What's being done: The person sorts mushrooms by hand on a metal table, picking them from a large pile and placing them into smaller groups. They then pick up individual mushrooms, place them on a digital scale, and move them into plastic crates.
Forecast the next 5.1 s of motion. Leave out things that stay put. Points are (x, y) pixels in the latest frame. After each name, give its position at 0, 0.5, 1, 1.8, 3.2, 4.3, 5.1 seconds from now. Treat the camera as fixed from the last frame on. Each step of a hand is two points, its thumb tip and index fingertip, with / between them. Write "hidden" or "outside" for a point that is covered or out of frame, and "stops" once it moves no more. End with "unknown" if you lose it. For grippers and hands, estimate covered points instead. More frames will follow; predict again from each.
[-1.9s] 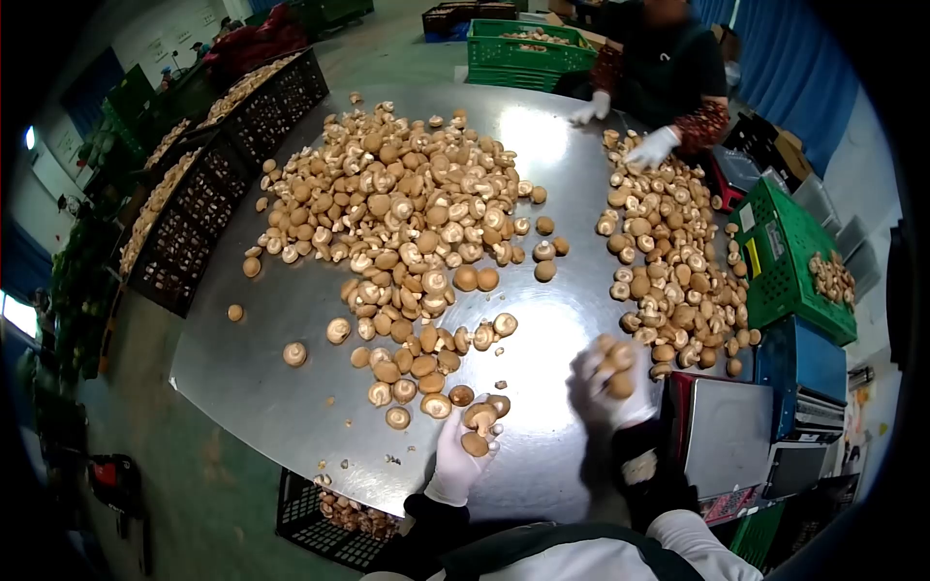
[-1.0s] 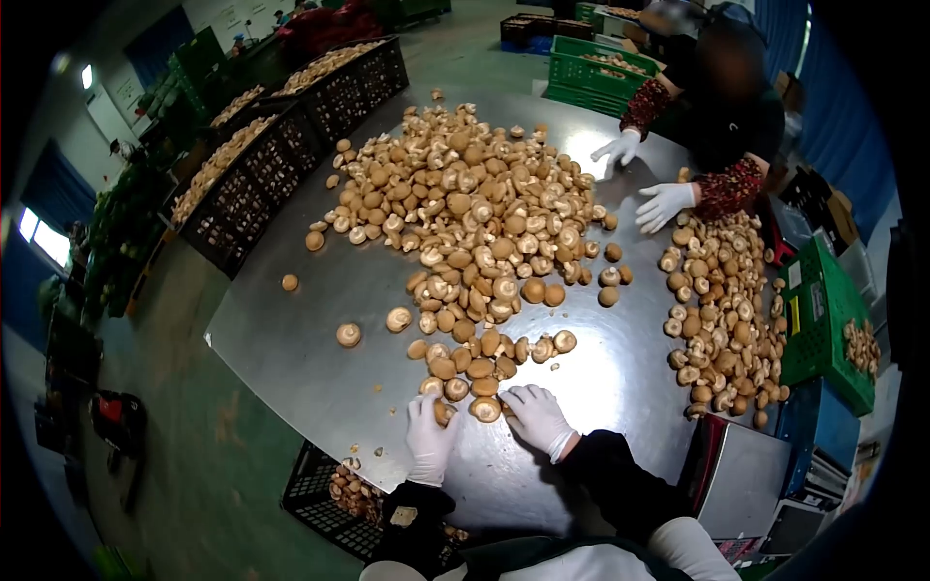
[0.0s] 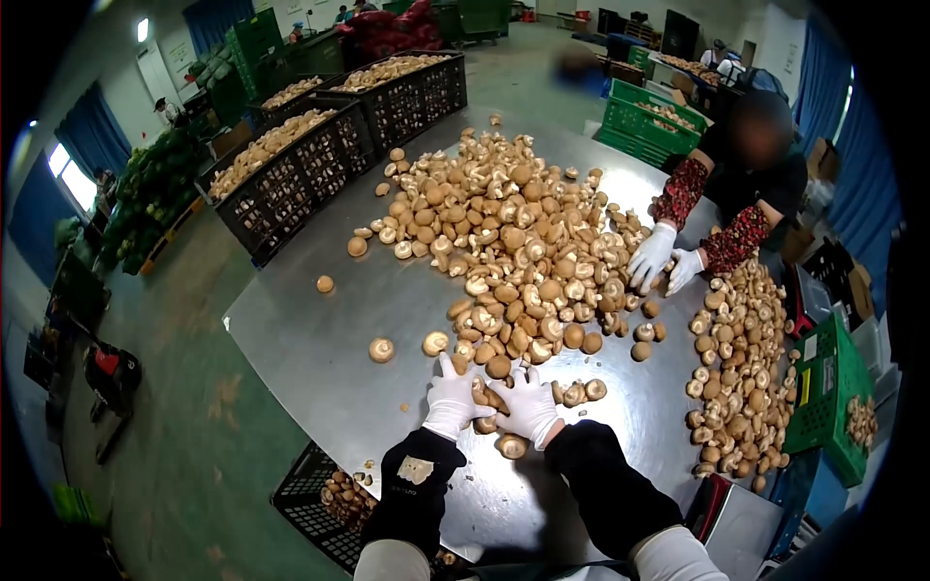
handful of brown mushrooms: (462, 411) (461, 378) (459, 423) (591, 495) hidden hidden hidden
handful of brown mushrooms: (498, 398) (528, 383) (710, 407) hidden hidden hidden hidden
handful of brown mushrooms: hidden hidden hidden hidden (494, 430) (500, 426) (487, 447)
handful of brown mushrooms: hidden hidden hidden hidden (572, 404) (569, 402) (554, 433)
left hand: (491, 410)/(474, 366) (480, 401)/(466, 372) (454, 417)/(457, 390) (591, 520)/(610, 474) (442, 462)/(422, 435) (527, 453)/(521, 408) (464, 436)/(489, 433)
right hand: (495, 416)/(490, 381) (524, 387)/(528, 364) (730, 389)/(716, 389) (607, 480)/(585, 478) (744, 373)/(741, 378) (554, 411)/(569, 382) (543, 459)/(547, 432)

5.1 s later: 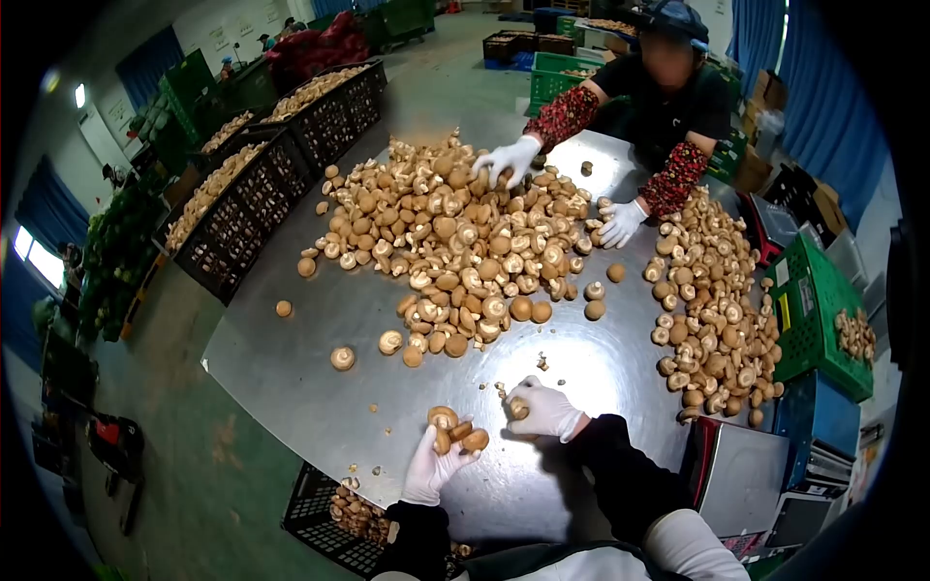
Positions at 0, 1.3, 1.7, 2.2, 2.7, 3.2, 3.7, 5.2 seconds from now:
handful of brown mushrooms: (455, 431) (606, 383) hidden hidden hidden hidden hidden hidden
handful of brown mushrooms: (519, 407) (693, 377) hidden hidden hidden hidden hidden hidden
heap of brown mushrooms: hidden hidden hidden (477, 300) (477, 300) (484, 289) (502, 347) (490, 364)
left hand: (429, 424)/(454, 418) (609, 361)/(614, 369) (645, 309)/(639, 290) (407, 297)/(392, 282) (318, 317)/(320, 306) (439, 250)/(451, 242) (481, 324)/(488, 300) (453, 470)/(434, 442)
right hand: (512, 433)/(512, 406) (710, 372)/(698, 358) (769, 333)/(753, 332) (633, 317)/(628, 311) (604, 250)/(598, 240) (533, 239)/(519, 236) (526, 321)/(515, 302) (534, 404)/(536, 369)

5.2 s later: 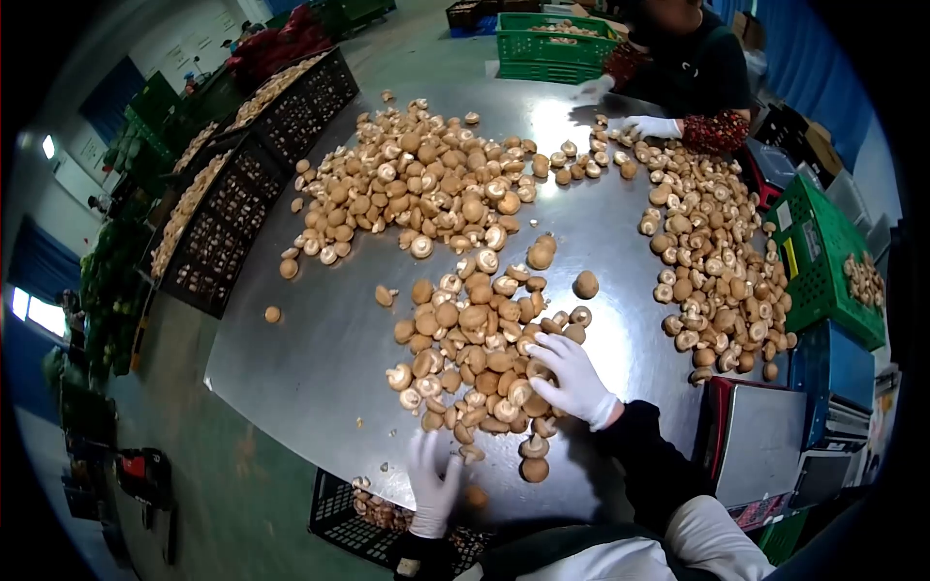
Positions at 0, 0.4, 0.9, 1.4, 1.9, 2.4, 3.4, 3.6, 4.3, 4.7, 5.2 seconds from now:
handful of brown mushrooms: hidden (530, 416) (581, 429) (581, 454) (541, 473) (669, 403) hidden hidden hidden hidden hidden
handful of brown mushrooms: hidden hidden hidden hidden hidden hidden hidden hidden (735, 284) (531, 494) hidden
left hand: (459, 460)/(435, 434) (485, 498)/(482, 478) (488, 439)/(477, 405) (479, 428)/(474, 406) (521, 472)/(516, 442) (656, 389)/(658, 360) (462, 441)/(459, 422) (456, 443)/(453, 426) (424, 441)/(419, 429) (368, 455)/(355, 431) (434, 452)/(423, 431)
right hand: (533, 384)/(531, 346) (528, 422)/(516, 405) (585, 403)/(569, 399) (589, 430)/(563, 428) (558, 454)/(528, 457) (684, 397)/(665, 377) (743, 313)/(748, 309) (768, 299)/(769, 294) (727, 289)/(728, 273) (533, 493)/(510, 483) (581, 434)/(579, 418)

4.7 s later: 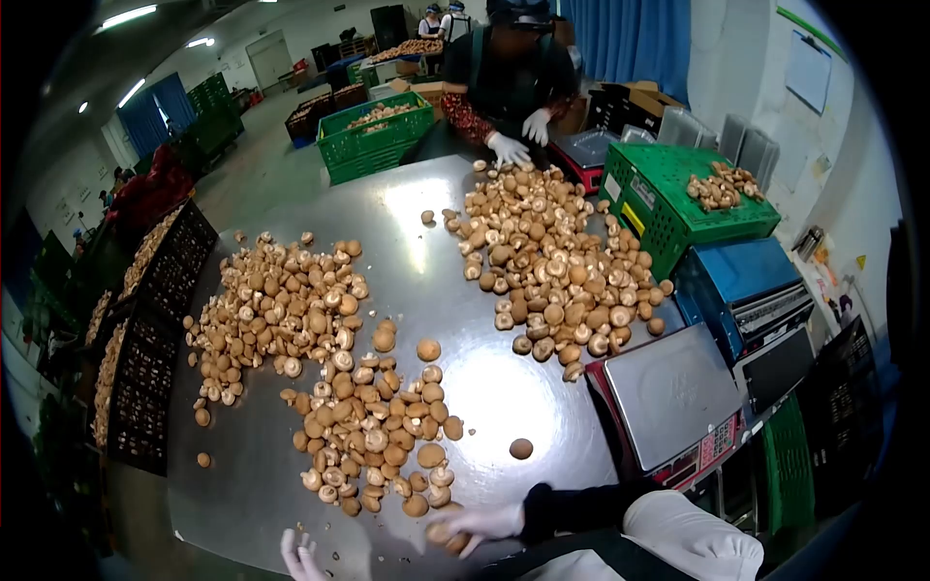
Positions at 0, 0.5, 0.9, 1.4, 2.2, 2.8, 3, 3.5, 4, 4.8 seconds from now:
round brown mushroom: (520, 449) (520, 449) (520, 449) (520, 449) (520, 449) (520, 449) (520, 449) (520, 449) (520, 449) (496, 472)
handful of brown mushrooms: hidden hidden hidden (423, 529) (408, 536) (408, 540) (402, 546) (401, 548) (447, 541) hidden
handful of brown mushrooms: hidden hidden hidden (479, 510) (459, 524) (470, 518) (441, 542) (511, 415) hidden hidden
left hand: (300, 542)/(284, 526) (354, 526)/(337, 512) (426, 485)/(407, 463) (448, 538)/(422, 520) (410, 540)/(401, 519) (378, 550)/(399, 524) (374, 556)/(392, 531) (371, 558)/(389, 531) (434, 546)/(440, 515) (408, 525)/(383, 505)
right hand: (445, 532)/(429, 531) (469, 469)/(461, 457) (433, 478)/(415, 450) (494, 531)/(467, 512) (471, 528)/(448, 517) (463, 525)/(452, 509) (447, 551)/(425, 532) (517, 388)/(498, 392) (452, 525)/(439, 510) (493, 475)/(482, 466)

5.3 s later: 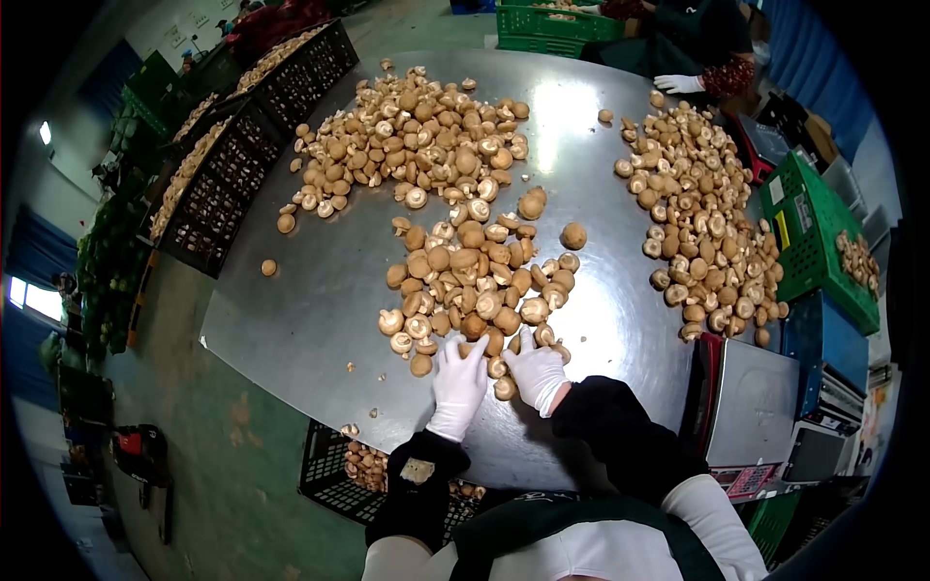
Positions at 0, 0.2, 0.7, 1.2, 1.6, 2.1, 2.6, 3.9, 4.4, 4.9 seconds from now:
handful of brown mushrooms: (501, 349) (508, 349) (543, 392) (566, 401) (717, 264) hidden hidden hidden hidden hidden
handful of brown mushrooms: hidden hidden hidden hidden hidden (537, 295) (526, 332) (565, 384) (733, 259) hidden
left hand: (483, 364)/(481, 336) (496, 358)/(490, 324) (496, 372)/(520, 368) (576, 420)/(565, 370) (494, 385)/(472, 348) (490, 325)/(473, 294) (516, 363)/(507, 334) (583, 384)/(571, 352) (694, 312)/(700, 254) (539, 314)/(538, 295)
right hand: (520, 375)/(510, 355) (523, 376)/(514, 361) (588, 373)/(543, 365) (597, 389)/(547, 381) (744, 271)/(714, 249) (582, 266)/(580, 253) (535, 326)/(537, 303) (588, 372)/(559, 366) (751, 279)/(726, 251) (563, 299)/(557, 287)

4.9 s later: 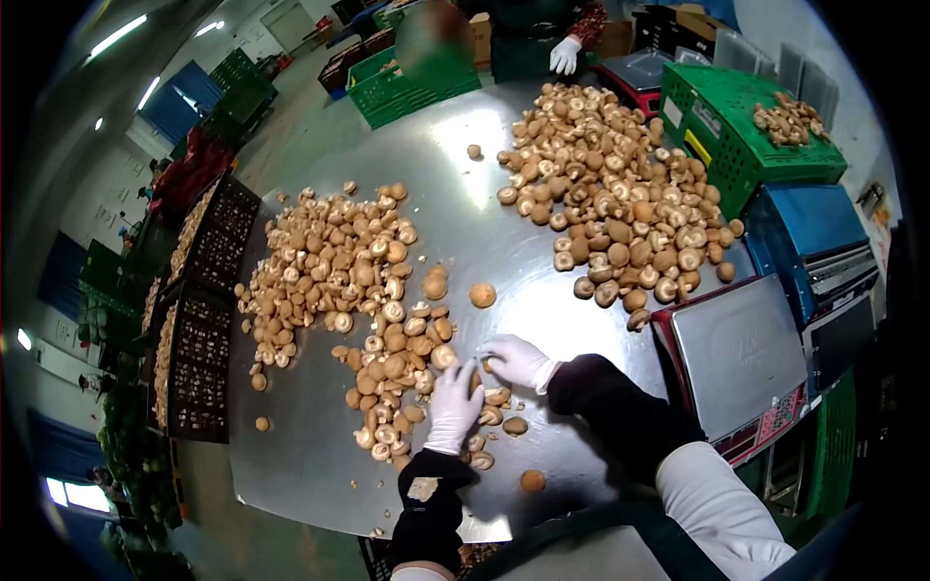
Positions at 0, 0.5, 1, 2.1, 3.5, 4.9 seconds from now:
round brown mushroom: (532, 481) (532, 481) (532, 481) (532, 481) (530, 473) (502, 440)
handful of brown mushrooms: (488, 366) (490, 404) (530, 367) hidden hidden hidden
left hand: (476, 383)/(469, 366) (448, 414)/(440, 405) (432, 417)/(434, 402) (413, 369)/(389, 358) (405, 393)/(407, 374) (460, 367)/(437, 343)
right hand: (491, 360)/(483, 351) (494, 424)/(478, 405) (525, 344)/(515, 346) (435, 332)/(429, 319) (526, 484)/(517, 467) (506, 453)/(499, 428)

